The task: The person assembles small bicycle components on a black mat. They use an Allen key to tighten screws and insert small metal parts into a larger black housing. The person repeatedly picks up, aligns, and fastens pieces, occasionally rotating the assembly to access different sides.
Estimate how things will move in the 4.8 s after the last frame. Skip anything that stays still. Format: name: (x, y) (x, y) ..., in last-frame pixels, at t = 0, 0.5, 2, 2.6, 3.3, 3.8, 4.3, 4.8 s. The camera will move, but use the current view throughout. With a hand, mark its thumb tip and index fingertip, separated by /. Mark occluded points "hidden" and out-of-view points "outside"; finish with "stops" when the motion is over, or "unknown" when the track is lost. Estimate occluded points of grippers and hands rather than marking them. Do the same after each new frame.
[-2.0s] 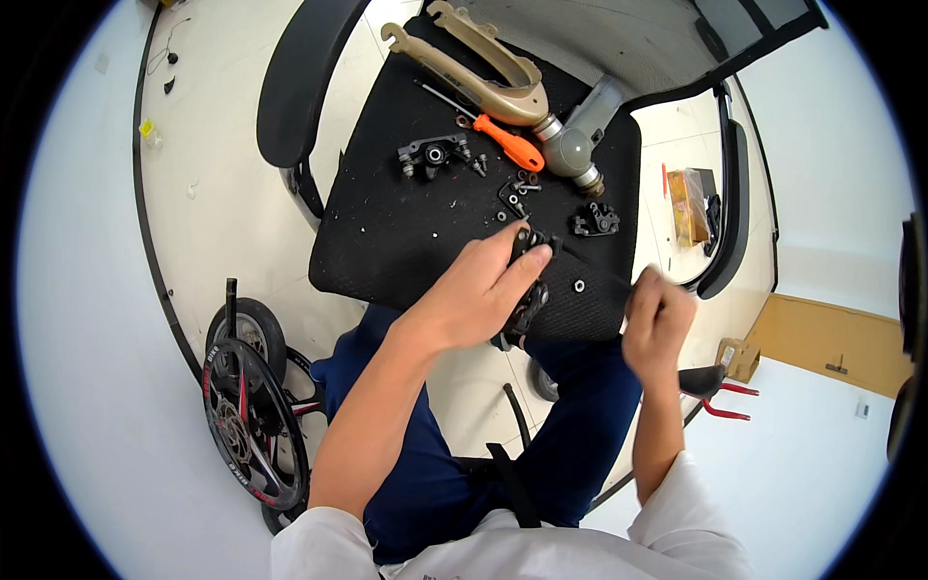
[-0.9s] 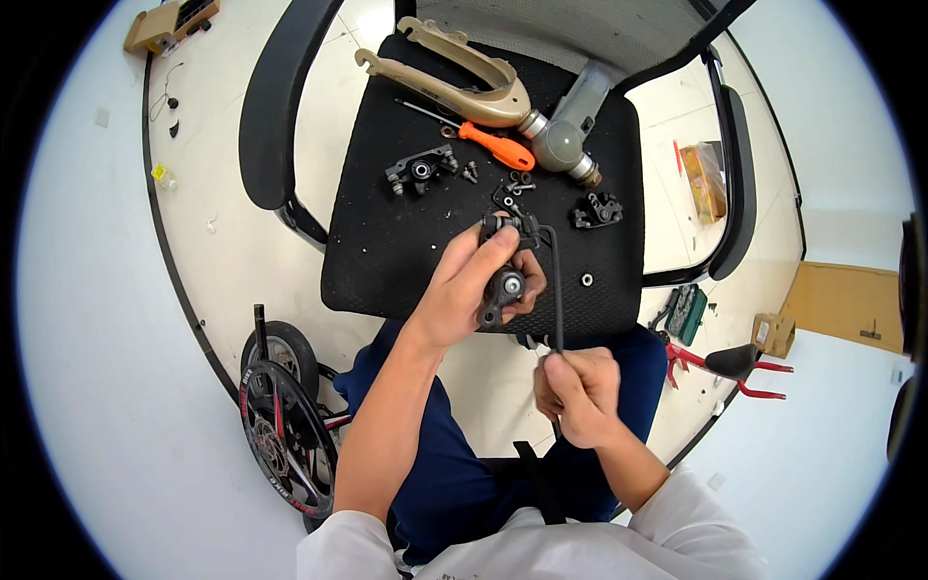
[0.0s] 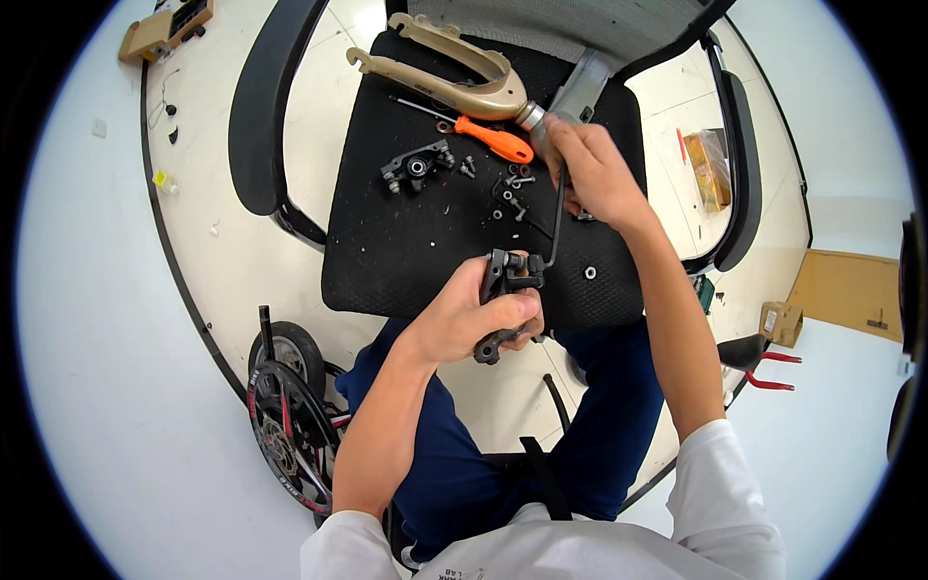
black brake caliper with lever arm: (508, 294) (520, 264) (497, 201) (544, 237) (525, 227) (534, 259) (484, 198) (456, 207)
large black Allen key: (558, 215) (551, 157) (478, 125) (589, 225) (554, 238) (580, 192) hidden hidden
left hand: (535, 305)/(522, 297) (517, 217)/(536, 250) (490, 200)/(480, 178) (571, 238)/(545, 221) (510, 172)/(514, 194) (545, 216)/(539, 239) (442, 153)/(459, 168) (422, 175)/(442, 182)
right hand: (552, 116)/(565, 176) (576, 180)/(565, 203) (524, 202)/(511, 229) (634, 153)/(617, 188) (556, 277)/(566, 233) (591, 153)/(581, 135) (509, 234)/(510, 216) (487, 242)/(480, 226)

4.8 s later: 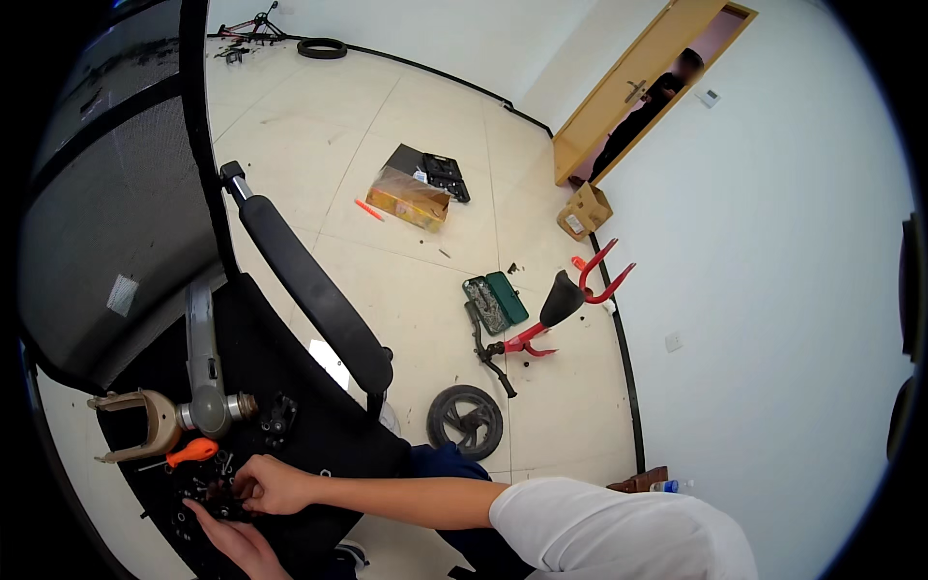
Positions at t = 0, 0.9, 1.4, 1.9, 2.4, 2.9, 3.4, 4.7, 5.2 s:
black brake caliper with lever arm: (218, 496) (222, 475) (224, 480) (218, 489) (220, 493) (224, 505) (222, 520) stops
large black Allen key: hidden (170, 435) (181, 427) (178, 427) (176, 430) (185, 455) (170, 474) stops
long silver bolt: (221, 450) (221, 450) (220, 450) (232, 469) (240, 467) (222, 460) (218, 459) (224, 445) (213, 465)
left hand: (184, 497)/(202, 481) (234, 484)/(231, 481) (233, 490)/(227, 486) (225, 500)/(221, 491) (226, 502)/(222, 493) (230, 515)/(224, 506) (229, 529)/(224, 519) stops
right hand: (249, 504)/(240, 495) (247, 468)/(248, 468) (242, 441)/(235, 431) (253, 461)/(248, 456) (262, 458)/(255, 452) (242, 451)/(234, 444) (237, 453)/(227, 446) (245, 431)/(237, 422) (234, 453)/(224, 445)

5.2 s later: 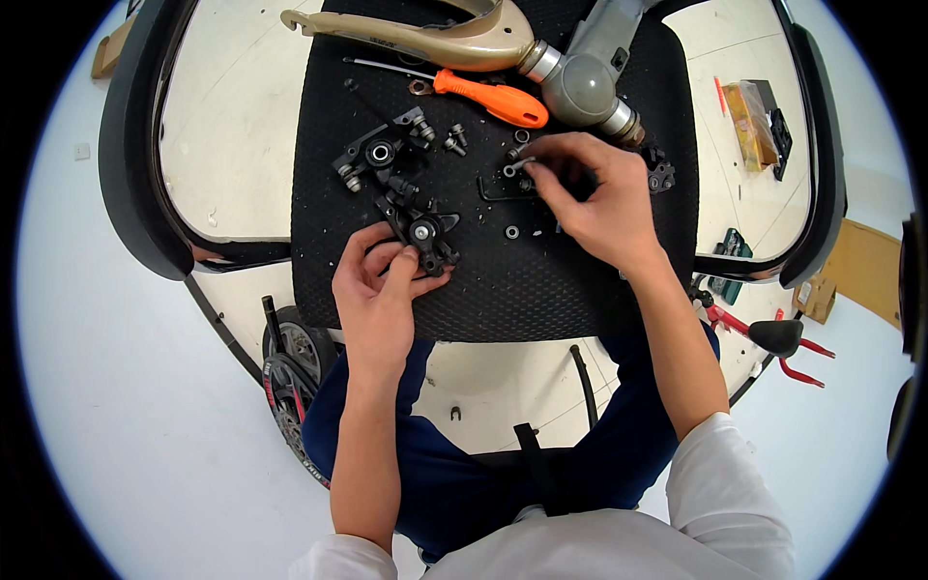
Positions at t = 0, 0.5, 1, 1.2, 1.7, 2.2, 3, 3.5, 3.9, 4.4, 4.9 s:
large black Allen key: (383, 117) (375, 121) (381, 116) (397, 107) (421, 107) stops
long silver bolt: (523, 162) (507, 170) (534, 173) (577, 163) (590, 177) (597, 220) (603, 182) (601, 168) (593, 174) (595, 171) (589, 197)
small silver washer: (509, 171) (505, 170) (521, 174) (560, 162) (578, 176) (591, 222) hidden hidden hidden hidden hidden
small silver spacer washer: (512, 232) (512, 232) (512, 232) (512, 232) (512, 232) (512, 232) (512, 232) (534, 210) (569, 159) (588, 168) (578, 200)
left hand: (407, 248)/(400, 228) (407, 250)/(401, 230) (408, 248)/(401, 228) (411, 244)/(403, 225) (377, 229)/(368, 226) (584, 233)/(591, 213) (508, 235)/(511, 212) (526, 219)/(533, 209) (559, 171)/(545, 153) (578, 182)/(556, 150) (567, 218)/(569, 200)
right hand: (540, 171)/(537, 151) (518, 184)/(518, 165) (534, 182)/(540, 165) (570, 170)/(575, 160) (594, 185)/(602, 177) (608, 215)/(596, 202) (625, 180)/(611, 167) (619, 163)/(607, 161) (620, 179)/(604, 162) (617, 178)/(605, 161) (594, 204)/(591, 195)

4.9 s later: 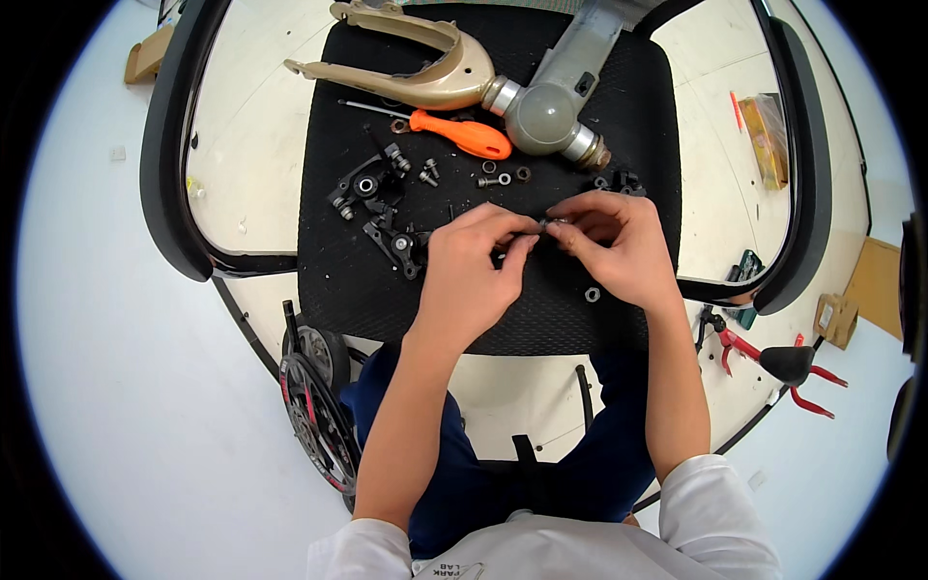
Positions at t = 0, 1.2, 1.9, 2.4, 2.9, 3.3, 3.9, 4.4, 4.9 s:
long silver bolt: (554, 222) (594, 206) (594, 200) (602, 207) (607, 197) (626, 163) (600, 179) (458, 244) (453, 255)
small silver spacer washer: (542, 225) (576, 203) (581, 200) (596, 208) (608, 196) (635, 168) (609, 180) (467, 241) (459, 252)
small silver nut: (505, 178) (505, 178) (505, 178) (505, 178) (505, 178) (505, 178) (421, 196) (429, 285) (436, 271)
left hand: (531, 242)/(533, 224) (575, 213)/(570, 202) (582, 212)/(579, 203) (588, 214)/(584, 203) (568, 207)/(554, 177) (512, 192)/(500, 171) (410, 209)/(398, 188) (428, 294)/(421, 283) (430, 278)/(424, 269)
right hand: (557, 228)/(557, 219) (608, 202)/(603, 190) (606, 204)/(602, 192) (606, 211)/(598, 199) (614, 200)/(606, 184) (635, 172)/(631, 158) (608, 184)/(600, 171) (467, 253)/(461, 239) (459, 263)/(453, 248)

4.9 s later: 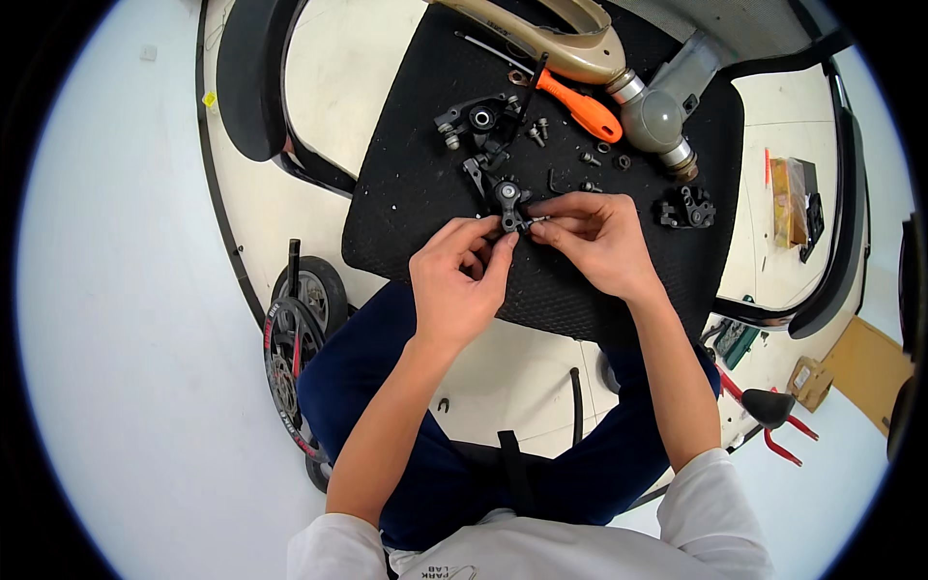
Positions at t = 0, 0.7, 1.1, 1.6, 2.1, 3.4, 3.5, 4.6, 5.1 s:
large black Allen key: (528, 99) (521, 98) (528, 101) (528, 104) (517, 96) (511, 95) (511, 96) (500, 93) (512, 93)
small silver spacer washer: (542, 219) hidden hidden (536, 215) (536, 215) (521, 232) (521, 232) hidden (528, 232)
left hand: (505, 238)/(499, 227) (511, 242)/(505, 228) (511, 241)/(507, 232) (505, 235)/(487, 229) (501, 227)/(501, 225) (486, 228)/(495, 224) (487, 228)/(496, 225) (513, 242)/(522, 257) (508, 241)/(521, 259)
right hand: (541, 229)/(535, 214) (540, 221)/(542, 217) (535, 222)/(538, 219) (532, 224)/(543, 214) (531, 225)/(541, 214) (535, 225)/(536, 234) (534, 225)/(536, 235) (537, 215)/(542, 250) (541, 224)/(544, 249)

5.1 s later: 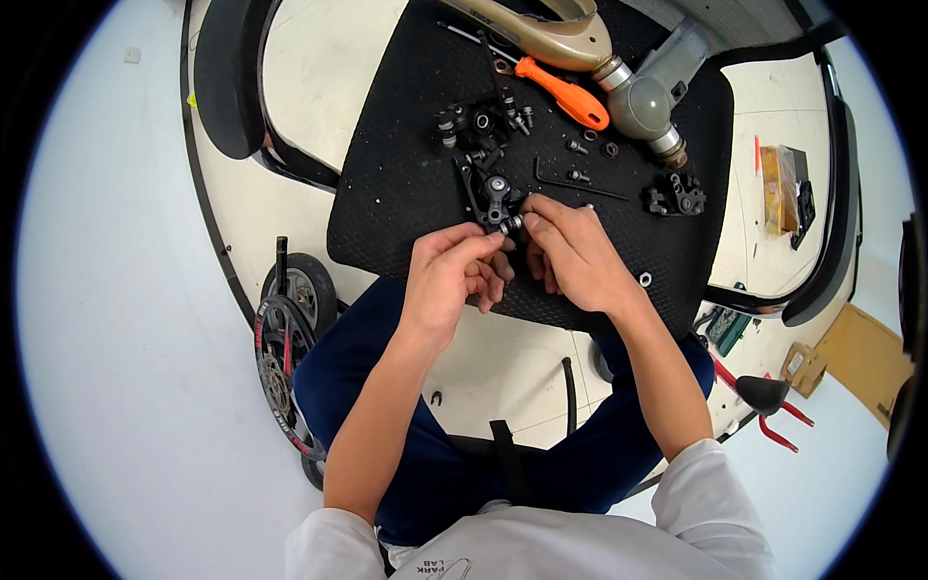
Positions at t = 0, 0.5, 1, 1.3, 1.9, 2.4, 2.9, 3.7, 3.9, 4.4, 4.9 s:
black brake caliper with lever arm: (492, 188) (491, 190) (487, 189) (489, 189) (491, 188) (498, 182) (506, 178) (504, 182) (501, 194) (492, 207) (495, 207)
large black Allen key: (494, 81) (488, 81) (479, 79) (485, 79) (495, 82) (525, 83) (531, 84) (523, 81) (473, 99) (422, 123) (449, 115)
long silver bolt: (515, 222) (516, 222) (507, 225) (511, 222) (511, 222) (520, 218) (525, 216) (521, 219) (516, 233) (520, 239) (524, 240)
small silver nut: (505, 228) (504, 228) (498, 229) (499, 227) (501, 228) (507, 221) (513, 219) (511, 223) (508, 235) (512, 243) (515, 243)
left hand: (494, 232)/(507, 250) (494, 233)/(507, 251) (490, 233)/(505, 250) (488, 231)/(506, 248) (491, 229)/(509, 248) (494, 224)/(514, 249) (502, 222)/(514, 251) (498, 222)/(512, 251) (501, 235)/(515, 263) (513, 242)/(522, 268) (517, 246)/(524, 265)
right hand: (527, 214)/(531, 239) (527, 204)/(530, 232) (518, 213)/(526, 237) (524, 210)/(530, 238) (525, 209)/(532, 241) (538, 212)/(536, 219) (539, 203)/(539, 238) (535, 209)/(536, 233) (529, 221)/(531, 233) (532, 231)/(538, 241) (536, 224)/(545, 231)

